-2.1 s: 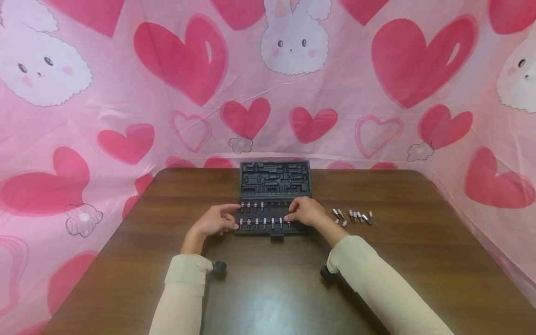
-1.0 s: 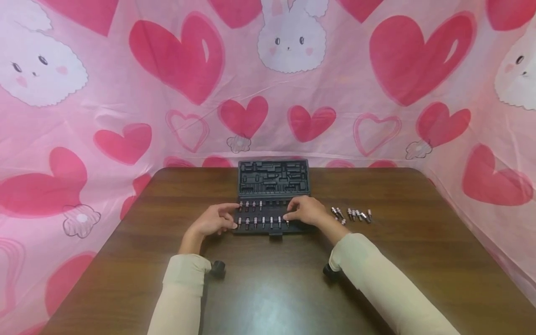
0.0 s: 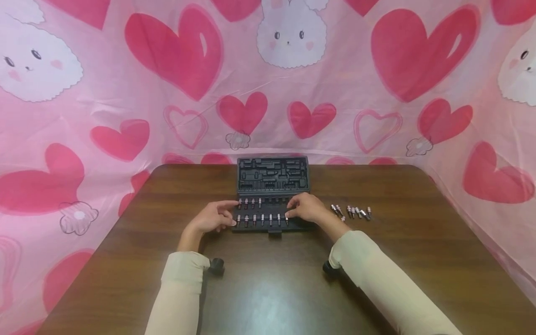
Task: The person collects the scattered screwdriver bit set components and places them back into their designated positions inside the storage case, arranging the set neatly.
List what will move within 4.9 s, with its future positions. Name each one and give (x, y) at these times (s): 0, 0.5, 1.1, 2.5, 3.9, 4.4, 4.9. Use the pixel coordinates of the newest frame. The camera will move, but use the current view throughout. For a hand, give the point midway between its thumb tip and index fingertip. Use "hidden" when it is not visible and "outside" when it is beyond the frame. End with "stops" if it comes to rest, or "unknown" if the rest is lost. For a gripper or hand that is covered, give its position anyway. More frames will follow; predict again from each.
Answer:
silver socket screwdriver bit: hidden hidden hidden (341, 232) (343, 231) (334, 227) (322, 221)
right hand: (287, 213) (287, 213) (287, 214) (318, 219) (343, 236) (335, 230) (322, 223)

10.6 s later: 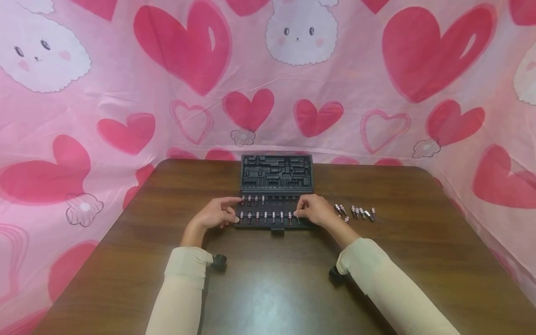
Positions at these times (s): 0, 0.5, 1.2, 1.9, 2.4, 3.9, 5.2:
silver socket screwdriver bit: (374, 212) (374, 212) (374, 212) (374, 212) (374, 212) (373, 210) (361, 200)
right hand: (298, 214) (298, 214) (299, 214) (301, 209) (314, 203) (374, 208) (363, 202)

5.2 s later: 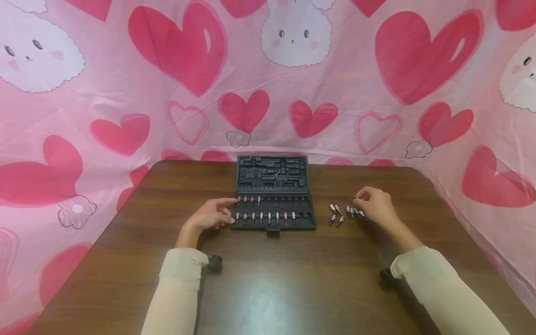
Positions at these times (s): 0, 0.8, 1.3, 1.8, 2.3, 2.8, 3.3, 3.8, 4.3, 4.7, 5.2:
silver socket screwdriver bit: (356, 200) (314, 208) (306, 214) (301, 215) stops
right hand: (358, 202) (315, 208) (307, 211) (302, 214) (302, 214) (303, 213) (310, 210) (326, 206) (345, 208) (362, 209) (364, 213)

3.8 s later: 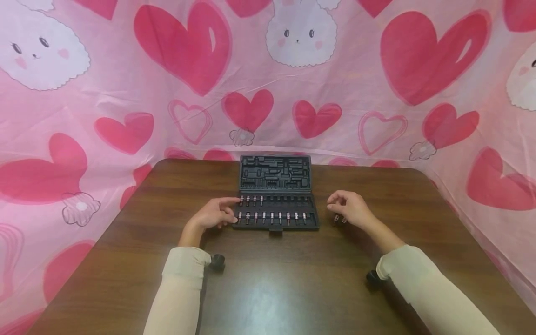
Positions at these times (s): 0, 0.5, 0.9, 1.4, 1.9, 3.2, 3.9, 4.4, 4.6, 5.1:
silver socket screwdriver bit: (365, 216) (365, 216) (365, 216) (366, 215) (368, 214) (337, 210) (318, 212) (314, 213) (313, 215) (312, 218)
right hand: (330, 207) (348, 209) (365, 210) (367, 214) (368, 215) (337, 212) (319, 213) (315, 214) stops

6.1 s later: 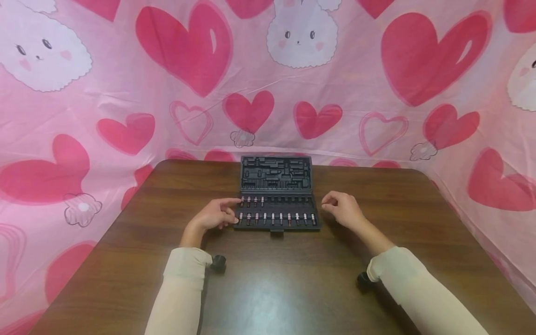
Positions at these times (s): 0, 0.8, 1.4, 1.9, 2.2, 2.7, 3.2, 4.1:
silver socket screwdriver bit: hidden (344, 222) (344, 222) (343, 223) (342, 222) (338, 218) (326, 207) (311, 199)
right hand: (324, 207) (347, 213) (347, 224) (347, 225) (346, 224) (340, 218) (326, 208) (313, 199)

